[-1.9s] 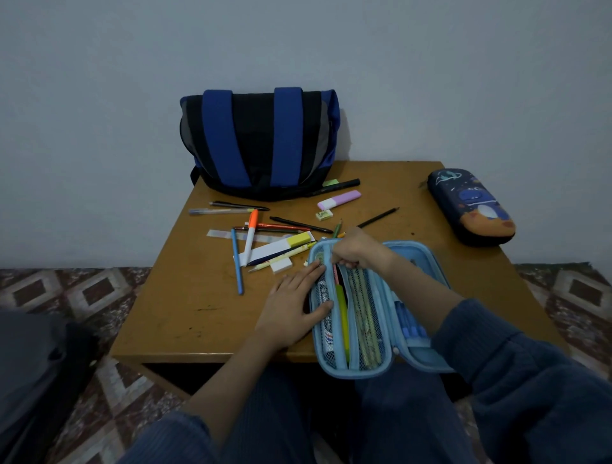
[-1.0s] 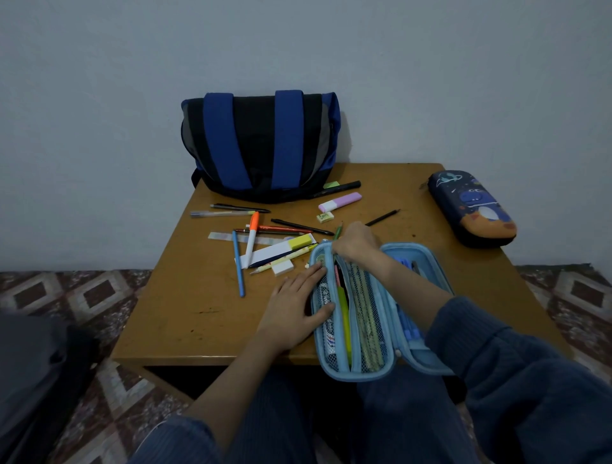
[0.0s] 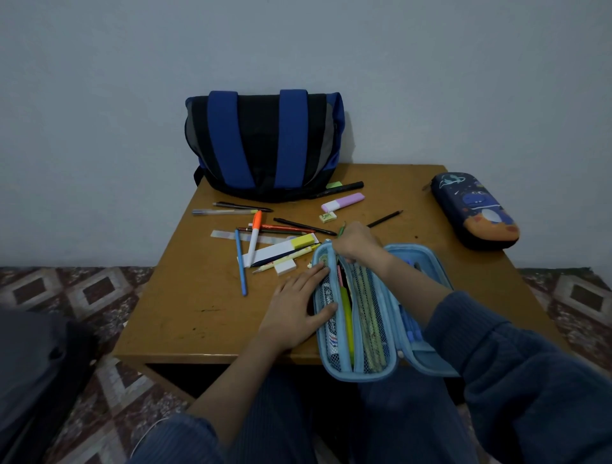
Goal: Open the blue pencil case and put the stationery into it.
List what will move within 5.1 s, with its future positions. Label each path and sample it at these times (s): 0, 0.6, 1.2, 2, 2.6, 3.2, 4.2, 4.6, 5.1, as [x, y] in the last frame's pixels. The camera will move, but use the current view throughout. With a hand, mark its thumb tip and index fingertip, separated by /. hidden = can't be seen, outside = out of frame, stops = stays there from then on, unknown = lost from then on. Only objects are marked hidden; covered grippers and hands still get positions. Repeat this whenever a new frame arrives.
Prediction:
purple highlighter: [343, 202] [343, 202] [343, 202] [343, 202] [343, 202] [343, 202] [343, 202] [343, 202] [366, 177]
left hand: [336, 301]/[329, 263] [333, 296]/[327, 260] [334, 300]/[328, 262] [332, 297]/[325, 261] [336, 298]/[326, 263] [220, 268]/[210, 251] [246, 253]/[239, 235] [301, 260]/[296, 237] [302, 260]/[296, 240]
right hand: [334, 240]/[342, 251] [349, 269]/[349, 269] [349, 298]/[353, 299] [361, 352]/[369, 361] [344, 280]/[340, 260] [321, 247]/[318, 241] [342, 216]/[340, 212] [346, 212]/[339, 197] [360, 190]/[363, 190]

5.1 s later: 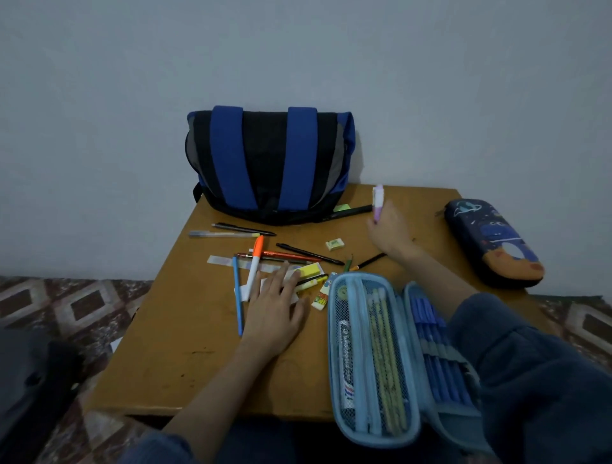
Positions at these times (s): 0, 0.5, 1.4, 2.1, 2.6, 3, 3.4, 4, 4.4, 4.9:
blue space-print pencil case: [404, 359] [416, 360] [411, 360] [412, 360] [413, 360] [417, 355] [411, 348] [429, 355] stops
purple highlighter: [378, 204] [443, 279] [476, 348] [476, 356] [476, 355] [475, 354] [453, 356] hidden hidden hidden
left hand: [307, 296]/[300, 271] [363, 305]/[358, 274] [399, 342]/[392, 302] [398, 342]/[392, 303] [343, 329]/[324, 329] [355, 329]/[348, 323] [392, 291]/[384, 270] [447, 340]/[440, 323] [412, 427]/[402, 367] [396, 384]/[394, 372]
right hand: [370, 217]/[374, 217] [430, 261]/[439, 276] [460, 334]/[480, 335] [462, 341]/[491, 341] [462, 340]/[489, 342] [460, 339]/[485, 338] [448, 323]/[457, 338] [456, 315]/[462, 333] [415, 310]/[418, 286] [385, 333]/[378, 319]

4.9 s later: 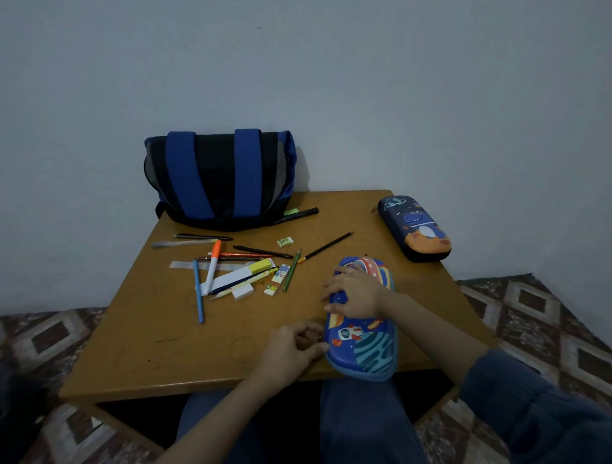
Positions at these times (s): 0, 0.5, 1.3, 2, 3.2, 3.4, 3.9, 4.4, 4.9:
blue space-print pencil case: [361, 319] [353, 313] [349, 305] [352, 319] [353, 279] [361, 283] [358, 266] [334, 251] [348, 271]
left hand: [329, 340]/[328, 331] [295, 320]/[296, 320] [273, 313]/[273, 311] [287, 286]/[286, 286] [297, 294]/[298, 292] [303, 293]/[305, 290] [291, 281]/[297, 285] [240, 225]/[247, 232] [262, 250]/[265, 252]
right hand: [323, 304]/[320, 296] [319, 303]/[325, 292] [330, 330]/[343, 273] [344, 318]/[370, 313] [362, 254]/[357, 258] [372, 260]/[368, 265] [370, 258]/[372, 263] [396, 252]/[371, 263] [386, 269]/[380, 279]

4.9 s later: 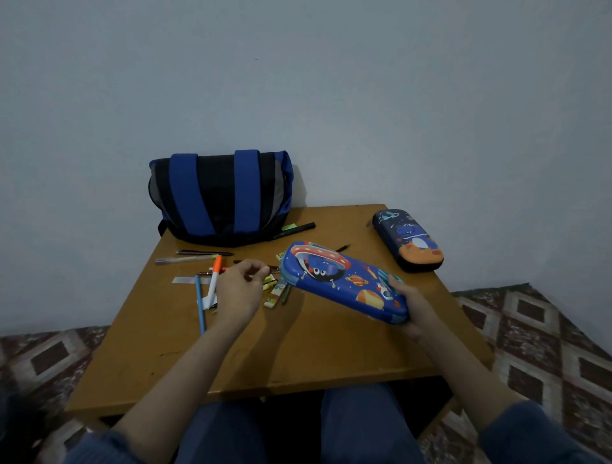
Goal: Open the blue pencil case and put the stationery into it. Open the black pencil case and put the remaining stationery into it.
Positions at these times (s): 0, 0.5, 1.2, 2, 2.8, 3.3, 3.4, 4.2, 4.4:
blue space-print pencil case: [344, 281] [332, 281] [307, 281] [361, 254] [348, 236] [356, 238] stops
left hand: [262, 263]/[265, 265] [255, 251]/[256, 268] [308, 285]/[305, 289] [313, 330]/[301, 300] stops
right hand: [380, 279]/[375, 289] [369, 275]/[365, 288] [318, 295]/[315, 301] [380, 269]/[392, 273] [382, 251]/[394, 257] [394, 252]/[403, 251] [402, 247]/[416, 241] [393, 259]/[431, 247] [396, 247]/[433, 237]

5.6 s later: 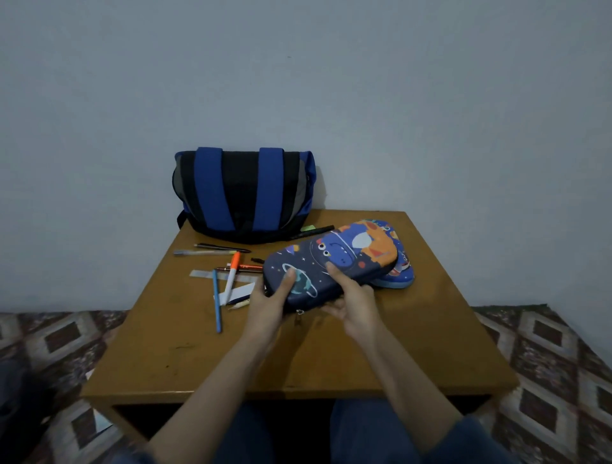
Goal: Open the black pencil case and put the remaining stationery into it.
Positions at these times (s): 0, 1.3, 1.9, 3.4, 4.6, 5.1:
black dinosaur-print pencil case: [330, 265] [353, 280] [332, 319] [344, 314] [375, 361] [372, 359]
left hand: [293, 271]/[284, 267] [310, 317]/[316, 331] [273, 273]/[271, 286] [350, 292]/[318, 262] [310, 329]/[301, 301] [304, 324]/[302, 300]
right hand: [323, 269]/[332, 268] [354, 278]/[358, 281] [352, 314]/[326, 314] [365, 275]/[362, 276] [413, 325]/[416, 327] [333, 337]/[336, 305]

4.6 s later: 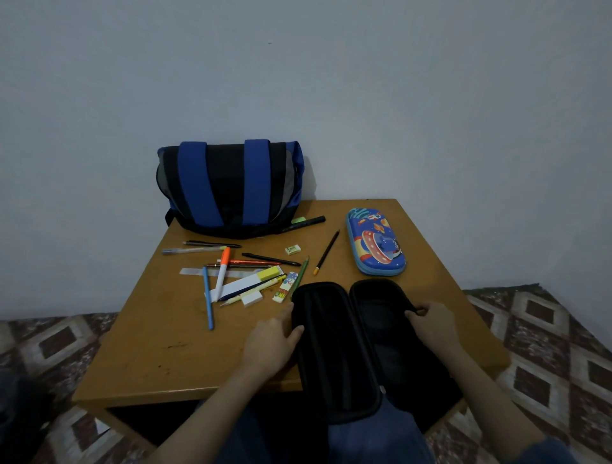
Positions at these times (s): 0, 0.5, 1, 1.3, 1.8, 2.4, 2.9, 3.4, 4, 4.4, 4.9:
black pencil with orange end: [326, 253] [326, 253] [326, 253] [342, 237] [338, 239] [310, 308] [333, 349] [337, 348] [347, 351] [350, 357] [350, 357]
left hand: [302, 321]/[293, 294] [297, 316]/[294, 292] [309, 261]/[305, 264] [324, 253]/[319, 253] [325, 254]/[319, 256] [313, 324]/[307, 319] [329, 335]/[329, 358] [343, 344]/[337, 353] [338, 338]/[332, 327] [302, 269]/[302, 271] [307, 263]/[293, 261]
right hand: [406, 311]/[409, 314] [326, 328]/[328, 296] [357, 295]/[355, 276] [357, 300]/[355, 280] [357, 301]/[354, 281] [353, 297]/[355, 282] [355, 295]/[356, 280] [353, 297]/[355, 271] [353, 299]/[357, 274] stops

